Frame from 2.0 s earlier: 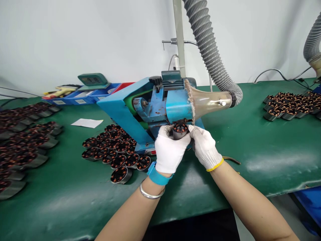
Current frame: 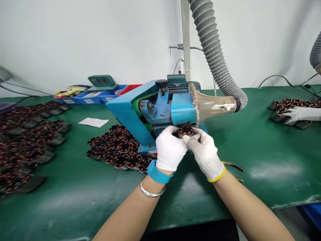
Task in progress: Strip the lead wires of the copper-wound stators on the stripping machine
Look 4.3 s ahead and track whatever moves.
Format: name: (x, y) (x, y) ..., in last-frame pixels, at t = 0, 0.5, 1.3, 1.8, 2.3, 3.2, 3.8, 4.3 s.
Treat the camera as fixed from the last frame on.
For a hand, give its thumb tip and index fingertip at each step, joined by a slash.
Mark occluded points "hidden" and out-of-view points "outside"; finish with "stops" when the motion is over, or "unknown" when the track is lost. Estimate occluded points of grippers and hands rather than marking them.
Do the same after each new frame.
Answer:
copper-wound stator: (185, 131) (182, 147) (178, 150) (182, 136) (186, 134) (183, 147) (186, 134) (163, 171)
left hand: (191, 136)/(185, 134) (192, 149)/(181, 142) (188, 156)/(178, 139) (191, 143)/(181, 131) (192, 137)/(184, 130) (192, 150)/(181, 136) (196, 140)/(186, 129) (173, 174)/(162, 161)
right hand: (183, 135)/(184, 130) (181, 154)/(182, 138) (207, 131)/(202, 135) (182, 140)/(183, 131) (185, 134)/(185, 130) (192, 142)/(192, 136) (183, 138)/(183, 129) (173, 179)/(175, 153)

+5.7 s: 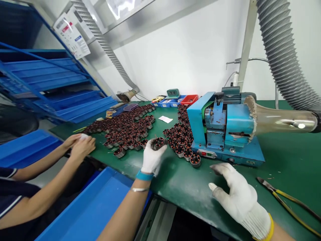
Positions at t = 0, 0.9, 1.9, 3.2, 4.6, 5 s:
left hand: (170, 146)/(162, 139) (246, 153)/(236, 141) (243, 151)/(233, 138) unknown
right hand: (215, 183)/(211, 167) (235, 146)/(236, 142) (232, 146)/(232, 141) unknown

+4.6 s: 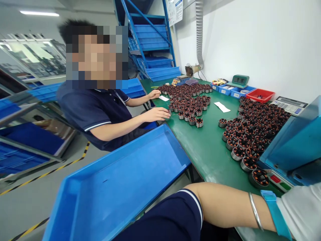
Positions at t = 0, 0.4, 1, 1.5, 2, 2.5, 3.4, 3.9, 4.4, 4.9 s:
copper-wound stator: hidden hidden outside outside outside outside hidden hidden hidden (277, 219)
copper-wound stator: hidden hidden hidden hidden hidden hidden hidden (172, 113) (184, 143) (203, 157)

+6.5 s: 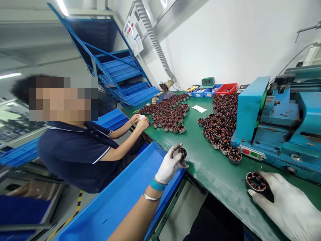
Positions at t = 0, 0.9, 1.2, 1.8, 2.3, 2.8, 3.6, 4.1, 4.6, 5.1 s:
copper-wound stator: (256, 182) (256, 182) (258, 184) (254, 183) (260, 183) (279, 186) (272, 176) (270, 188) (215, 164) (205, 158)
copper-wound stator: (182, 153) (165, 134) stops
left hand: (182, 154)/(181, 145) (258, 183)/(254, 174) (263, 176)/(258, 176) (245, 203)/(249, 170) (266, 196)/(259, 174) (288, 202)/(278, 177) (273, 183)/(267, 163) (275, 191)/(263, 169) (222, 171)/(218, 160) (213, 165)/(209, 156)
right hand: (254, 187)/(255, 176) (253, 189)/(256, 178) (261, 197)/(255, 178) (258, 198)/(253, 175) (262, 185)/(256, 175) (294, 168)/(287, 166) (280, 192)/(274, 165) (274, 197)/(270, 176) (230, 189)/(230, 150) (208, 196)/(214, 146)

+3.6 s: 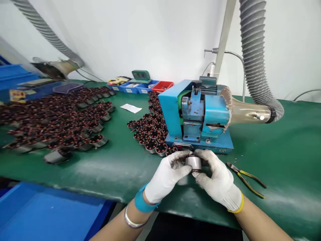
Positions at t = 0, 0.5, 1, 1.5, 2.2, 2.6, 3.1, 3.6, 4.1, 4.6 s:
copper-wound stator: (193, 163) (191, 175) (144, 175) (132, 173) (133, 174) (135, 173) (147, 174) (184, 170) (203, 152) (215, 137)
left hand: (192, 170)/(191, 154) (190, 178)/(188, 160) (150, 181)/(149, 168) (143, 177)/(141, 166) (144, 177)/(143, 169) (137, 171)/(139, 169) (141, 170)/(149, 164) (184, 175)/(179, 155) (200, 174)/(200, 142) (225, 145)/(216, 134)
right hand: (199, 173)/(194, 154) (196, 179)/(192, 165) (161, 195)/(156, 154) (137, 219)/(138, 156) (135, 221)/(134, 160) (150, 205)/(153, 161) (163, 195)/(162, 166) (182, 179)/(183, 168) (205, 154)/(203, 153) (219, 135)/(214, 141)

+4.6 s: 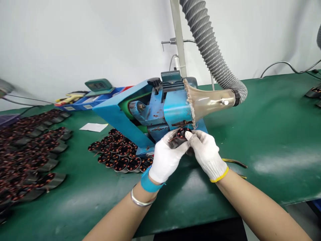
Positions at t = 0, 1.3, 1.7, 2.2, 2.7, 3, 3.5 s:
copper-wound stator: (183, 135) (183, 136) (188, 152) (182, 139) (181, 139) (180, 137) (178, 134)
left hand: (192, 142)/(186, 132) (190, 142)/(185, 128) (191, 158)/(186, 142) (186, 146)/(180, 134) (187, 145)/(176, 134) (184, 141)/(174, 135) (184, 136)/(172, 132)
right hand: (185, 133)/(184, 140) (182, 141)/(182, 134) (191, 135)/(188, 138) (176, 145)/(179, 134) (178, 142)/(179, 133) (175, 138)/(175, 132) (176, 134)/(175, 131)

